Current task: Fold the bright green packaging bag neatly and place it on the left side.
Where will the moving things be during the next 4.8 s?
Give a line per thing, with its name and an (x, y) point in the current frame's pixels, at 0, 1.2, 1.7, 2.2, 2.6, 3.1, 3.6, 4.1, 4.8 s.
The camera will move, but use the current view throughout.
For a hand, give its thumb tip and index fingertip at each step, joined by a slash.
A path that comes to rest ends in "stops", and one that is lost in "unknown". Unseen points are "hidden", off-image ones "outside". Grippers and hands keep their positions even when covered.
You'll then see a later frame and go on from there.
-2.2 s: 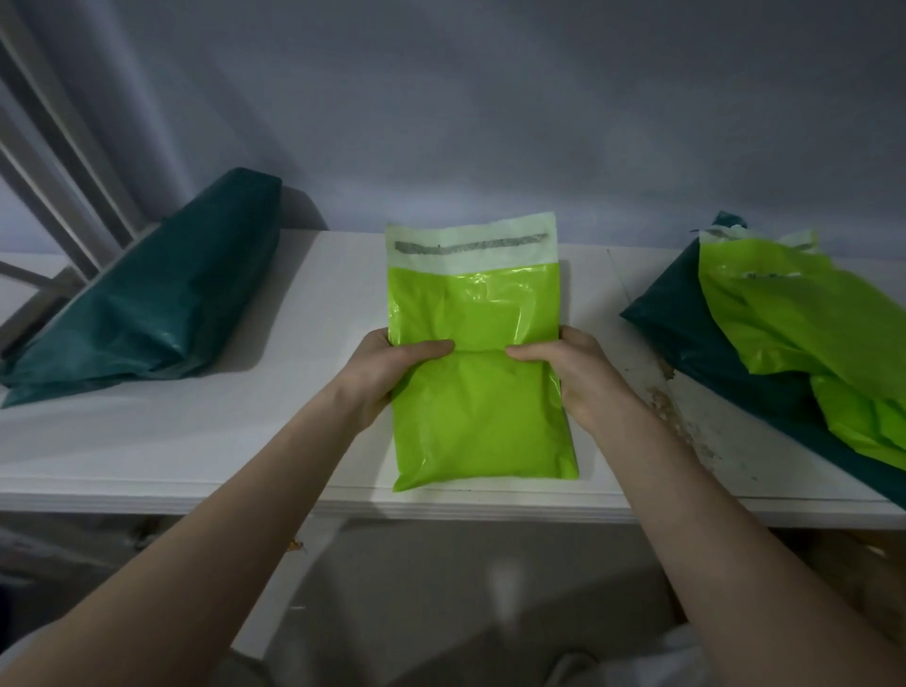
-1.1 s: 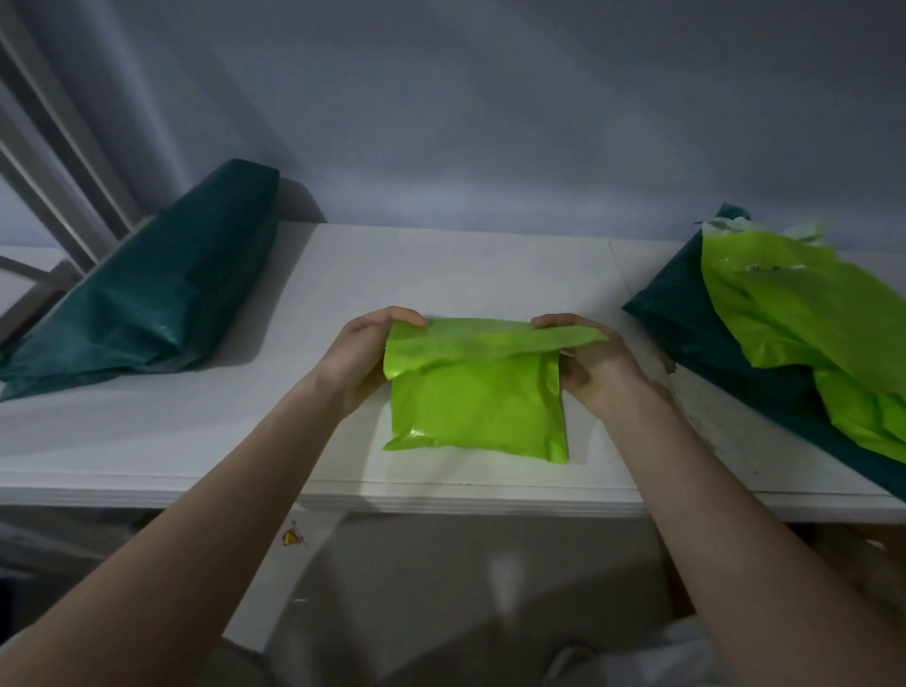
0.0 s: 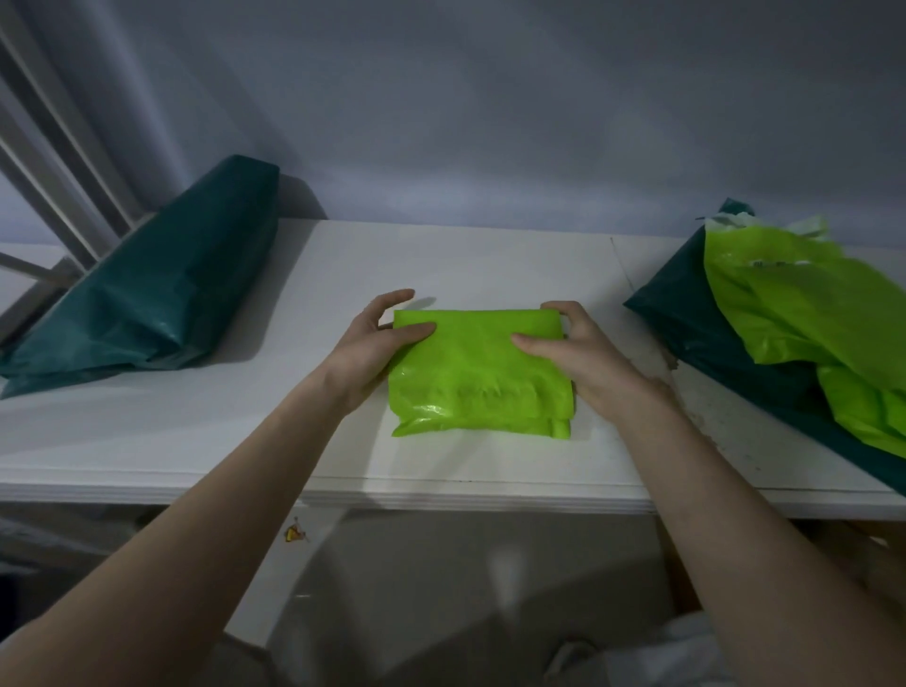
bright green mailer bag: (480, 371) (479, 352) (489, 352) (481, 341) (492, 335) (495, 333) (490, 336) (480, 333) (465, 327)
left hand: (433, 324)/(423, 296) (441, 340)/(437, 305) (464, 373)/(464, 332) (418, 368)/(428, 329) (408, 417)/(413, 390) (415, 418)/(410, 396) (444, 383)/(444, 339) (473, 391)/(470, 363) (469, 390)/(456, 364)
right hand: (509, 340)/(533, 308) (514, 353)/(521, 290) (473, 366)/(474, 322) (466, 340)/(474, 314) (432, 413)/(435, 386) (455, 399)/(462, 378) (470, 405)/(478, 374) (494, 385)/(506, 367) (505, 403)/(509, 348)

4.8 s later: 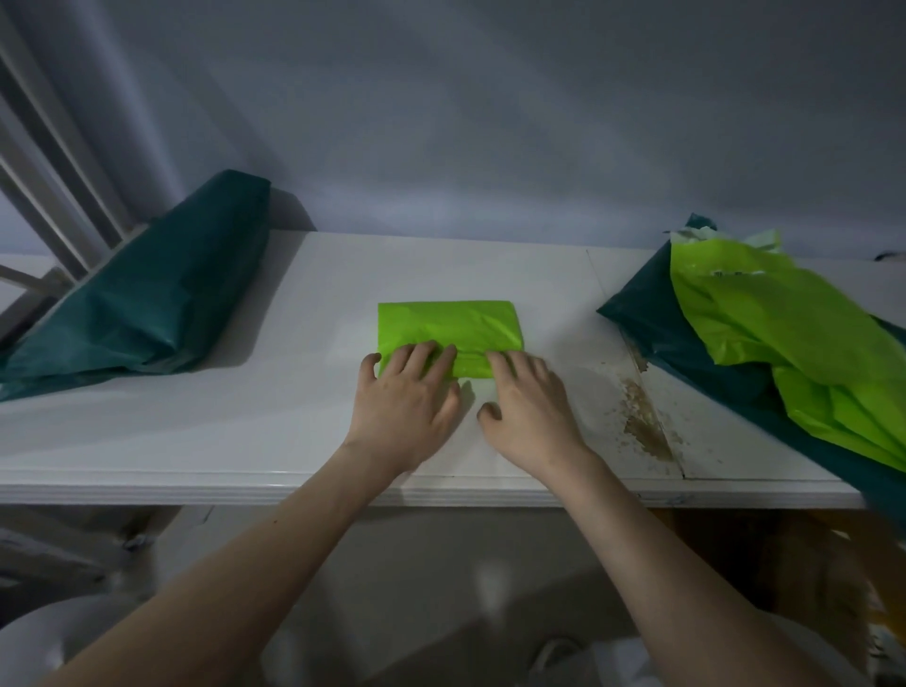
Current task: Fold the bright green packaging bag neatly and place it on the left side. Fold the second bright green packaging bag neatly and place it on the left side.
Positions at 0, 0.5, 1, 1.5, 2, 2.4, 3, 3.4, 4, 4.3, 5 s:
bright green mailer bag: (450, 334) (371, 313) (334, 279) (333, 275) (318, 274) stops
bright green mailer bag: (787, 320) (787, 320) (787, 320) (787, 320) (787, 320) (787, 320) (787, 320) outside outside (698, 216) (459, 327)
left hand: (452, 392)/(440, 368) (367, 347)/(351, 316) (312, 312)/(302, 292) (308, 295)/(290, 260) (440, 253)/(421, 207) (664, 281)/(640, 249) (792, 387)/(828, 316) (825, 383)/(842, 347) (808, 317)/(777, 228) (571, 234)/(502, 201) (422, 317)/(423, 315)
right hand: (486, 403)/(490, 352) (373, 365)/(380, 337) (328, 331)/(326, 290) (337, 311)/(337, 270) (499, 233)/(506, 194) (791, 277)/(808, 245) (890, 376)/(902, 380) (873, 354)/(874, 355) (885, 304)/outside (696, 278)/(705, 251) (496, 311)/(500, 290)

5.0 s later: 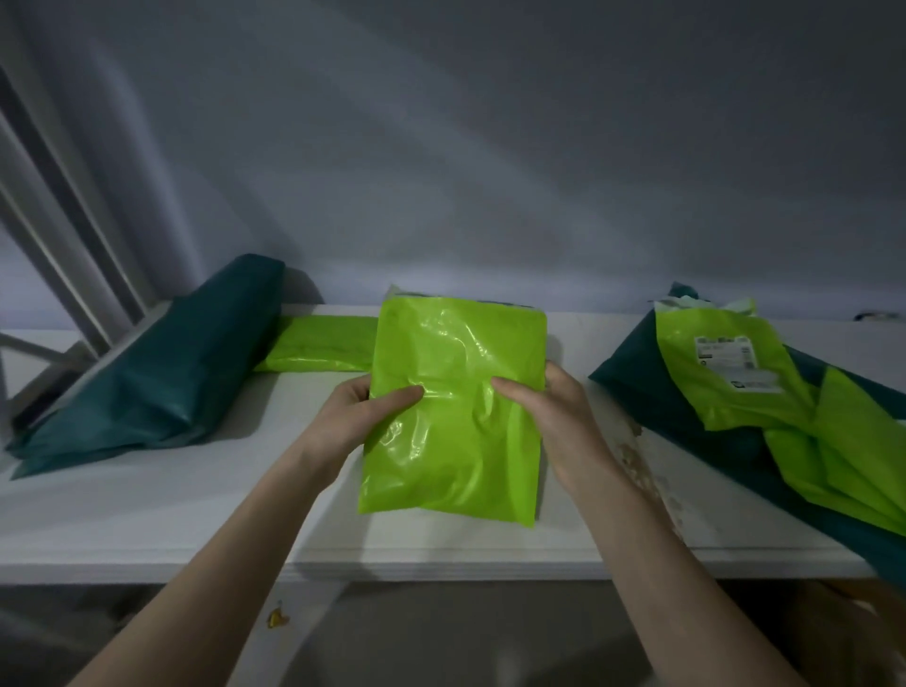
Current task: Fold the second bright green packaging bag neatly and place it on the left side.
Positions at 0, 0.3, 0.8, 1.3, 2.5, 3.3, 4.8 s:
bright green mailer bag: (456, 401) (456, 415) (454, 436) (450, 452) (450, 455) (462, 451) (464, 448)
left hand: (421, 390)/(423, 387) (415, 381)/(427, 390) (402, 402)/(389, 399) (449, 461)/(444, 428) (425, 417)/(420, 384) (398, 417)/(402, 414) (414, 426)/(410, 397)
right hand: (490, 382)/(494, 362) (487, 391)/(497, 365) (483, 405)/(515, 381) (451, 460)/(455, 417) (456, 419)/(460, 385) (494, 441)/(527, 401) (490, 450)/(497, 399)

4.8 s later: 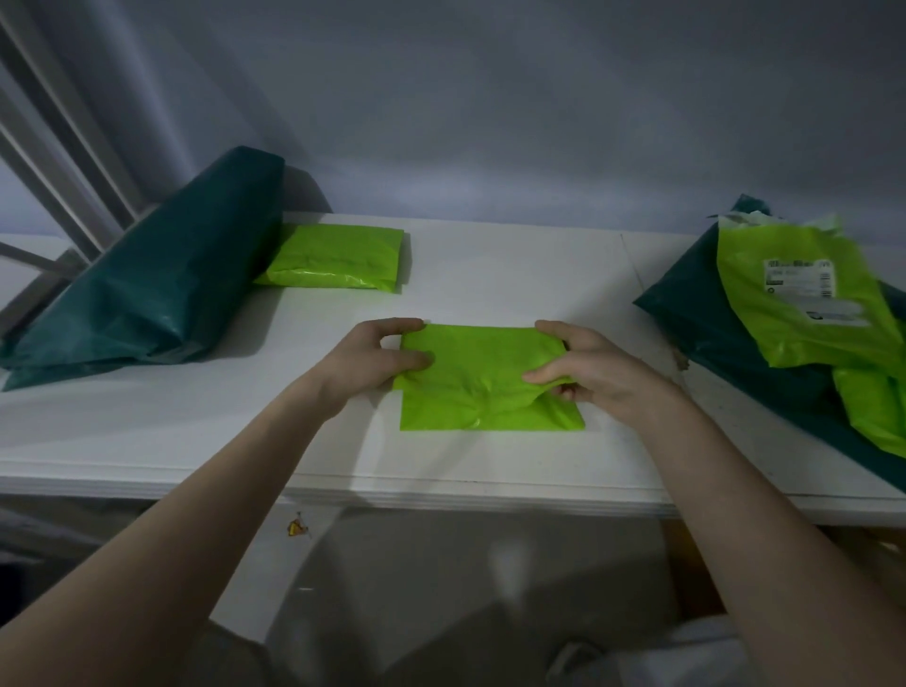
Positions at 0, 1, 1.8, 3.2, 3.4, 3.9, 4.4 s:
bright green mailer bag: (486, 377) (500, 380) (493, 380) (507, 343) (509, 342) (505, 331) (507, 328)
left hand: (433, 352)/(429, 319) (458, 413)/(433, 332) (463, 366)/(449, 319) (421, 382)/(438, 355) (431, 390)/(439, 372) (451, 399)/(441, 373) (462, 382)/(455, 355)
right hand: (517, 380)/(526, 325) (536, 388)/(544, 319) (477, 361)/(483, 324) (477, 339)/(486, 328) (461, 397)/(465, 376) (464, 402)/(472, 377) (486, 388)/(502, 382)

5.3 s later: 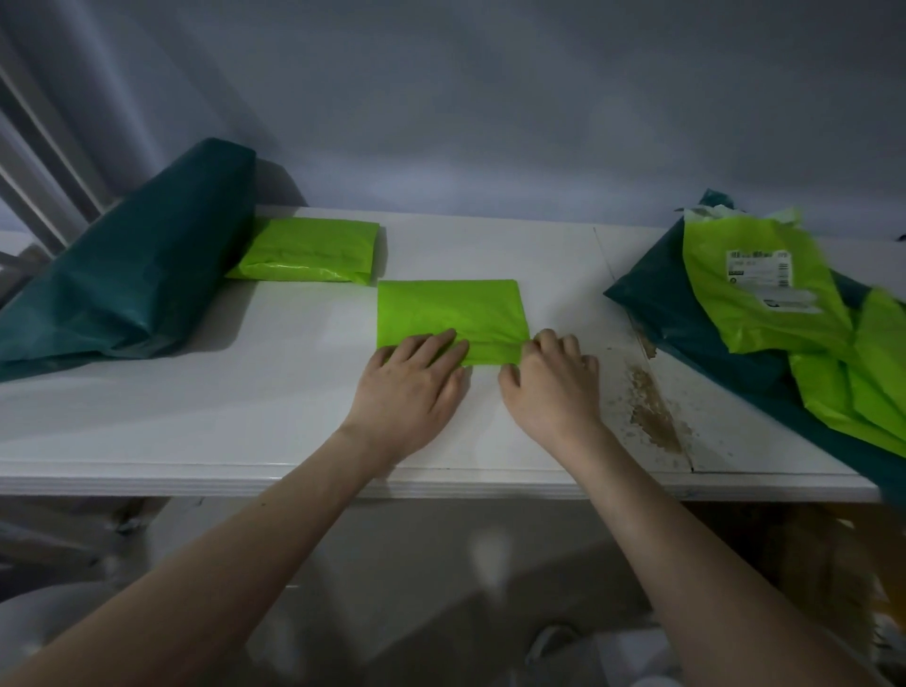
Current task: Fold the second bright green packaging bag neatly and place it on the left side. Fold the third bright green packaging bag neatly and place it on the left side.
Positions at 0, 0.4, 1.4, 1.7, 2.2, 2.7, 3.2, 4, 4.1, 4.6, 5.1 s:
bright green mailer bag: (452, 320) (427, 333) (304, 323) (302, 324) (280, 325) stops
bright green mailer bag with white label: (763, 280) (763, 280) (763, 280) (763, 280) (763, 280) (763, 280) (763, 280) (782, 291) (783, 290) (818, 207) (605, 195)
left hand: (460, 373)/(457, 353) (445, 385)/(414, 369) (299, 360)/(291, 316) (301, 357)/(288, 314) (339, 319)/(325, 269) (586, 264)/(565, 210) (759, 314)/(713, 282) (768, 320)/(736, 312) (755, 320)/(739, 310) (721, 260)/(728, 236) (518, 208)/(531, 211)
right hand: (512, 361)/(529, 362) (455, 378)/(460, 327) (308, 368)/(309, 321) (307, 366)/(305, 319) (366, 328)/(361, 267) (659, 264)/(670, 198) (833, 339)/(854, 294) (838, 346)/(806, 340) (838, 346)/(807, 342) (870, 264)/(867, 251) (683, 245)/(685, 283)

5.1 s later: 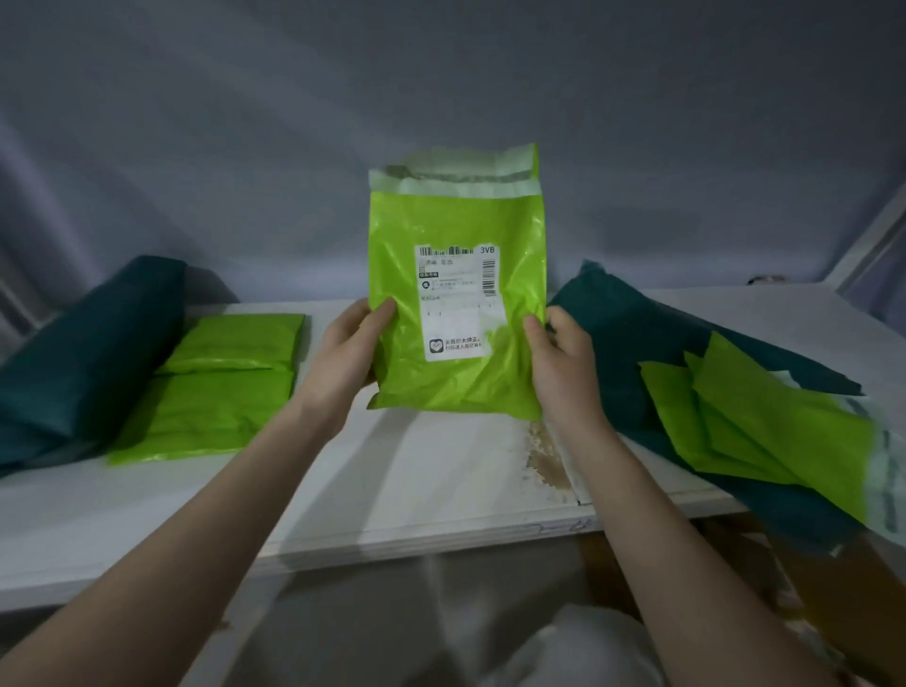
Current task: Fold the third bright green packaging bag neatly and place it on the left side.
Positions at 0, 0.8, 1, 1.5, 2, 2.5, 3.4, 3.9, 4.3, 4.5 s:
bright green mailer bag with white label: (457, 286) (389, 374) (400, 390) (399, 393) (391, 399) (386, 410) (395, 424) stops
left hand: (391, 301)/(406, 301) (334, 382)/(320, 380) (321, 392)/(327, 380) (324, 413)/(315, 428) (319, 422)/(307, 424) (371, 422)/(373, 406) (374, 396)/(362, 366) (376, 382)/(357, 350) (369, 369)/(338, 338) (353, 369)/(342, 360)
right hand: (524, 317)/(530, 347) (448, 386)/(447, 397) (454, 394)/(462, 412) (458, 401)/(474, 414) (451, 409)/(467, 422) (405, 413)/(411, 400) (402, 388)/(407, 362) (406, 380)/(420, 350) (425, 359)/(447, 333) (446, 363)/(460, 353)

